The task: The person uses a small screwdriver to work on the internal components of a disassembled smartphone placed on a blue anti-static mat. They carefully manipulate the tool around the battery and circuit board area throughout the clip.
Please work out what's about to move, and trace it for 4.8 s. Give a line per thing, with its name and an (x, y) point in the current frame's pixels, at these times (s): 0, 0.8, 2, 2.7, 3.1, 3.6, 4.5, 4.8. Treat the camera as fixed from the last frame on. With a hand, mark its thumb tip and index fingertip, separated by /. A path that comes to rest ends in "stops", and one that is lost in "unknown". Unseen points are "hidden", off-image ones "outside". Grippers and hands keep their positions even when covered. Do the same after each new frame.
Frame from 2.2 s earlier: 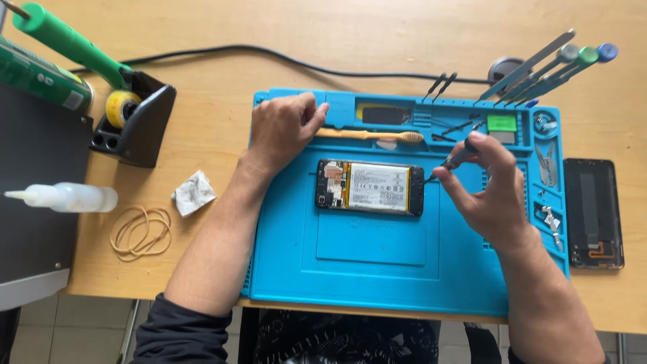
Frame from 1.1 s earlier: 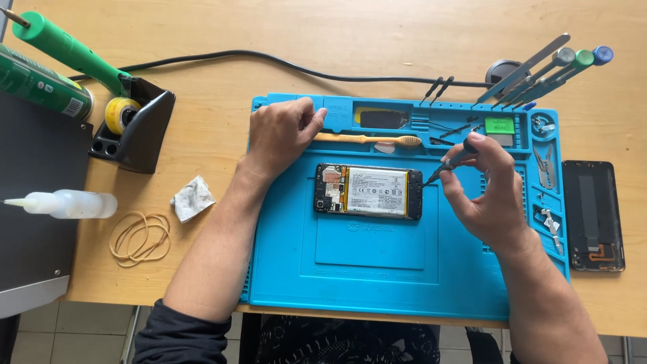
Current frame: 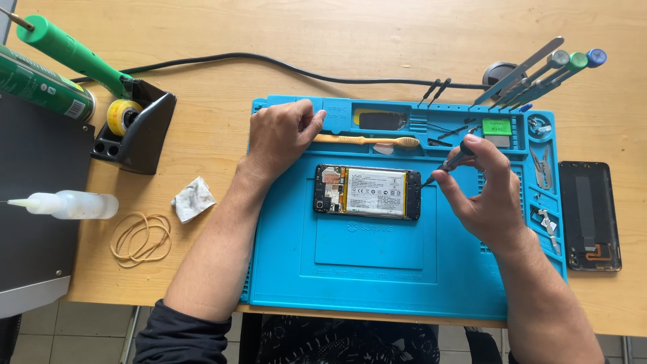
left hand: (321, 109)/(307, 129) (383, 226)/(387, 167) (362, 155)/(357, 138) (331, 116)/(327, 123) (334, 116)/(328, 123) (332, 121)/(324, 126) (333, 121)/(326, 123) (335, 117)/(330, 123)

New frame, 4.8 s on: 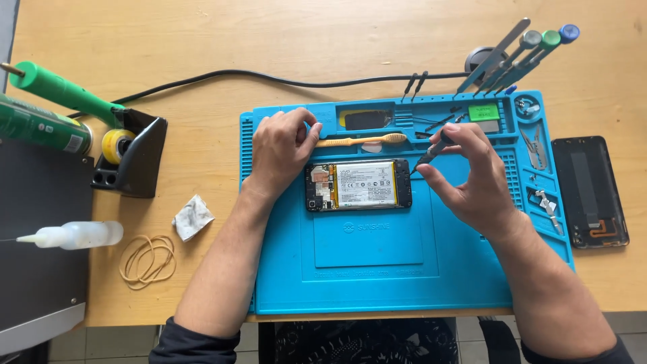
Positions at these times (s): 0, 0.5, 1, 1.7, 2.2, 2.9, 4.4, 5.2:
right hand: (421, 165)/(448, 122) (424, 166)/(443, 133) (423, 165)/(442, 125) (415, 167)/(435, 129) (415, 171)/(433, 140) (415, 166)/(436, 124) (439, 156)/(449, 129) (417, 162)/(450, 120)

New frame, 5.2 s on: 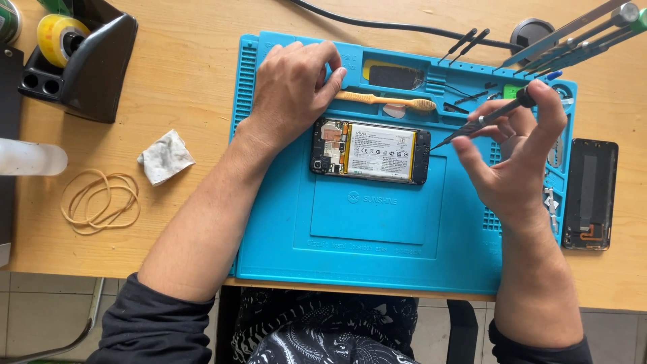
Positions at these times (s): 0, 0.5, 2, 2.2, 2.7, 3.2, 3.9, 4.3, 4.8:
small dark precision screwdriver: (481, 121) (495, 118) (498, 136) (479, 141) (474, 141) (479, 151) (481, 151) (480, 148) (476, 153)
right hand: (456, 137)/(526, 94) (466, 133)/(555, 82) (474, 142)/(566, 104) (457, 154)/(518, 123) (448, 156)/(507, 126) (454, 157)/(520, 145) (458, 161)/(526, 150) (463, 158)/(524, 147) (451, 159)/(508, 140)

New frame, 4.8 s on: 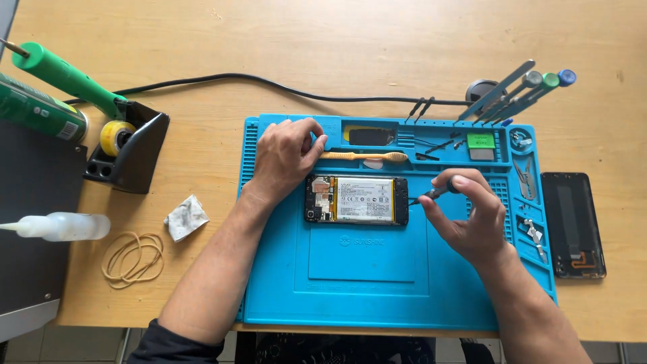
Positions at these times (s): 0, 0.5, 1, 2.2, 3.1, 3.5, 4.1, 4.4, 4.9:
right hand: (420, 199)/(455, 180) (425, 193)/(454, 169) (428, 196)/(457, 176) (425, 198)/(446, 175) (427, 192)/(461, 173) (430, 195)/(461, 170) (426, 191)/(461, 157) stops

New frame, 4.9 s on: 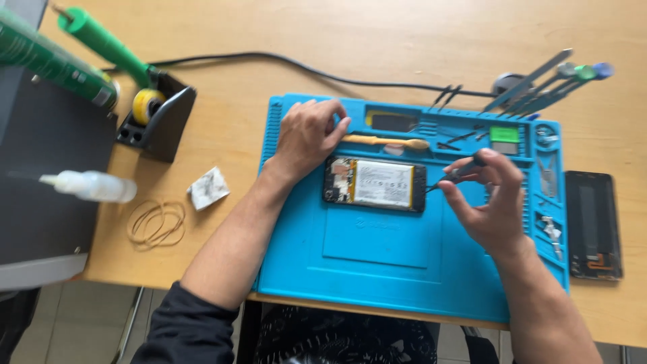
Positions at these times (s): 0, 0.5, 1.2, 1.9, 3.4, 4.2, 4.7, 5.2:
right hand: (444, 183)/(487, 148) (447, 181)/(478, 162) (447, 181)/(481, 157) (449, 178)/(485, 156) (439, 182)/(480, 155) (444, 177)/(483, 153) (440, 178)/(488, 155) (463, 175)/(483, 150)

